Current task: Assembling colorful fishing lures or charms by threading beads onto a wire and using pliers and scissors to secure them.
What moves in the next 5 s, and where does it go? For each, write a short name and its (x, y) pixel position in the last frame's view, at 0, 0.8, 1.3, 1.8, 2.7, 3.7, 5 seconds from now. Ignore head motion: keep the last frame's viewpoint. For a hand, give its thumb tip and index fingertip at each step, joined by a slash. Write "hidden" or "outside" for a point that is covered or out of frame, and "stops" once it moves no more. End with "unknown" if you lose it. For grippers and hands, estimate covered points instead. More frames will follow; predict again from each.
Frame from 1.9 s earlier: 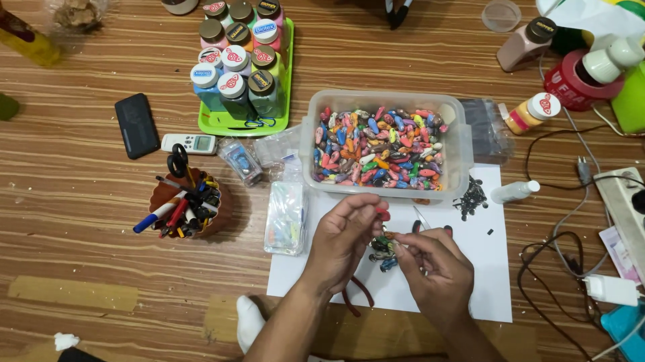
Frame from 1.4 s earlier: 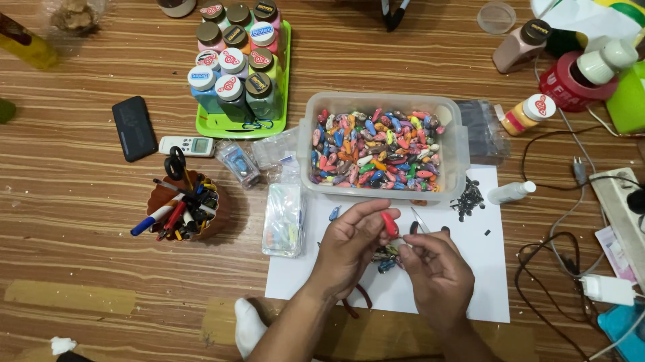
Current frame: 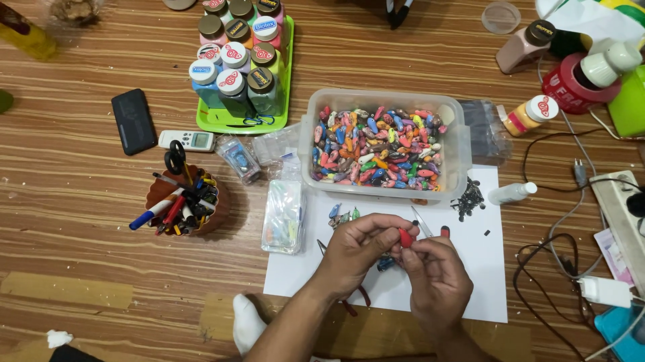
red fishing lure body: (405, 237) (405, 234) (402, 236) (400, 239) (395, 244) (412, 232) (417, 231)
left hand: (395, 236)/(408, 226) (409, 245)/(409, 225) (405, 244)/(402, 228) (400, 252)/(408, 239) (401, 253)/(400, 238) (396, 234)/(397, 228) (403, 238)/(406, 230)
right hand: (407, 259)/(413, 245) (425, 242)/(425, 229) (477, 226)/(476, 220) (417, 246)/(412, 226) (420, 252)/(420, 246) (419, 249)/(418, 225) (434, 236)/(438, 229)

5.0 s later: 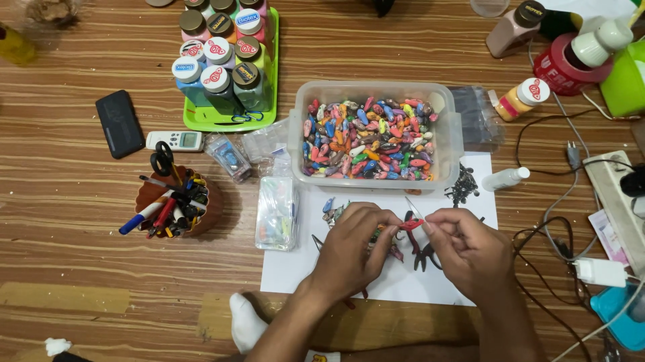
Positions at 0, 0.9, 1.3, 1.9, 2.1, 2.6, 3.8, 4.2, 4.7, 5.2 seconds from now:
red fishing lure body: (410, 224) (411, 231) (402, 236) (387, 215) (387, 218) (394, 241) (398, 240) (400, 231) (401, 233) (400, 237)
left hand: (395, 232)/(398, 224) (410, 246)/(405, 228) (405, 244)/(389, 227) (385, 225)/(380, 205) (384, 225)/(380, 200) (394, 233)/(399, 228) (394, 235)/(392, 233) (396, 240)/(403, 222) (390, 237)/(395, 212) (391, 234)/(401, 223)
right hand: (428, 228)/(432, 221) (422, 234)/(420, 220) (409, 238)/(402, 222) (411, 222)/(408, 219) (404, 224)/(402, 214) (402, 240)/(401, 238) (405, 252)/(402, 237) (413, 244)/(410, 228) (404, 256)/(413, 237) (398, 261)/(414, 245)

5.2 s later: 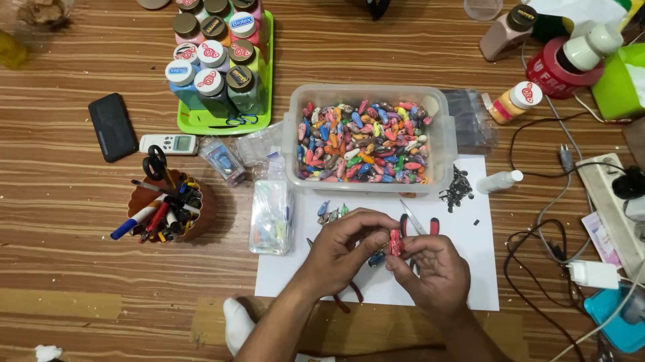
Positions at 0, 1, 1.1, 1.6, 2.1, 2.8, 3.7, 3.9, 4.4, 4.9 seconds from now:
red fishing lure body: (395, 242) (388, 247) (393, 262) (404, 330) outside outside (394, 337) (392, 328) (385, 319) (394, 336)
red-handled needle-nose pliers: (341, 286) (340, 297) (348, 290) (400, 239) outside outside (436, 337) (435, 331) (429, 319) (432, 332)
left hand: (385, 240)/(396, 229) (396, 271)/(395, 233) (402, 284)/(406, 254) (410, 346)/(423, 322) outside outside outside/(403, 337) (396, 357)/(402, 332) (390, 347)/(396, 321) outside/(404, 337)
right hand: (393, 266)/(409, 250) (341, 311)/(347, 271) (346, 304)/(348, 286) (396, 274)/(389, 269) outside/(430, 343) outside (432, 343)/(413, 315) (435, 337)/(415, 310) (434, 330)/(409, 304) (441, 337)/(415, 324)

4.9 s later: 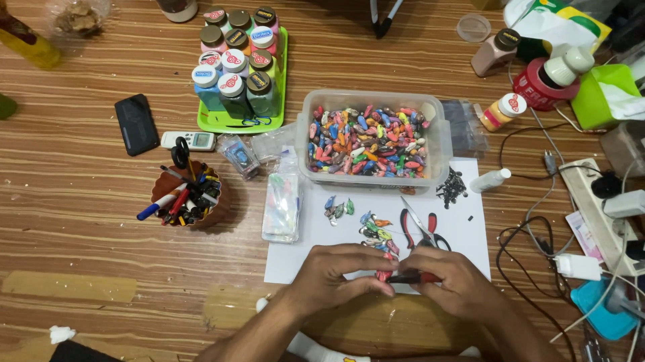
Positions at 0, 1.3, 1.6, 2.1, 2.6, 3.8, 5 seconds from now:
red fishing lure body: (385, 269) (360, 253) (366, 261) (372, 268) (377, 276) (372, 274) (382, 247)
red-handled needle-nose pliers: (416, 278) (393, 261) (404, 262) (427, 279) (434, 286) (429, 273) hidden
left hand: (387, 292)/(393, 268) (366, 267)/(367, 241) (374, 278)/(376, 251) (379, 287)/(381, 258) (384, 294)/(382, 269) (381, 283)/(373, 269) (376, 255)/(382, 235)
right hand: (424, 288)/(402, 278) (394, 270)/(397, 269) (409, 270)/(402, 265) (448, 293)/(432, 270) (454, 297)/(443, 279) (451, 259)/(450, 257) (346, 271)/(351, 259)

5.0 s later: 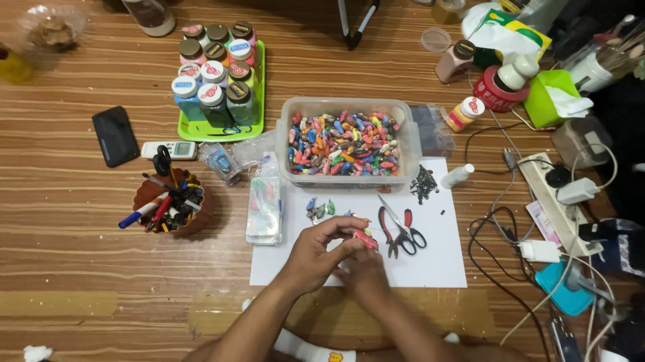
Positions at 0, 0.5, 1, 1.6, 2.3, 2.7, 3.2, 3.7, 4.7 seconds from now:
red fishing lure body: (366, 239) (369, 247) (372, 248) (374, 250) (375, 252) (377, 248) (375, 246) (374, 245) (366, 240)
left hand: (360, 247)/(365, 228) (367, 249)/(372, 240) (366, 250)/(374, 237) (360, 248)/(371, 231) (362, 250)/(370, 236) (366, 250)/(369, 237) (366, 248)/(366, 238) (362, 245)/(365, 234) (337, 224)/(364, 226)
right hand: (334, 270)/(338, 259) (381, 257)/(378, 245) (378, 264)/(380, 245) (376, 272)/(385, 255) (377, 272)/(385, 252) (372, 264)/(375, 236) (373, 260)/(375, 239) (373, 260)/(380, 238) (363, 263)/(378, 250)

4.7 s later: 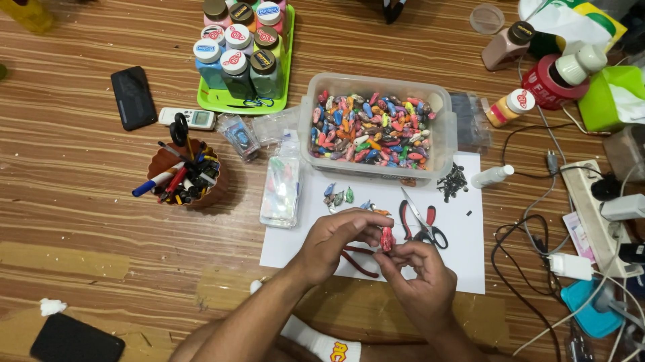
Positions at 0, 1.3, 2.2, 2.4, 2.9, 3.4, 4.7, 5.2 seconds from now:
red fishing lure body: (387, 238) hidden (340, 189) stops
left hand: (359, 221)/(387, 225) (337, 203)/(345, 185) (377, 269)/(368, 249) (376, 263)/(368, 246) (380, 259)/(378, 245) (380, 258)/(377, 242) (412, 222)/(416, 210) (406, 215)/(410, 206)
right hand: (381, 262)/(399, 250) (422, 217)/(421, 206) (422, 215)/(419, 214) (462, 201)/(468, 201) (457, 191)/(461, 184) (464, 189)/(463, 194) (468, 227)/(456, 217) (477, 237)/(458, 232)

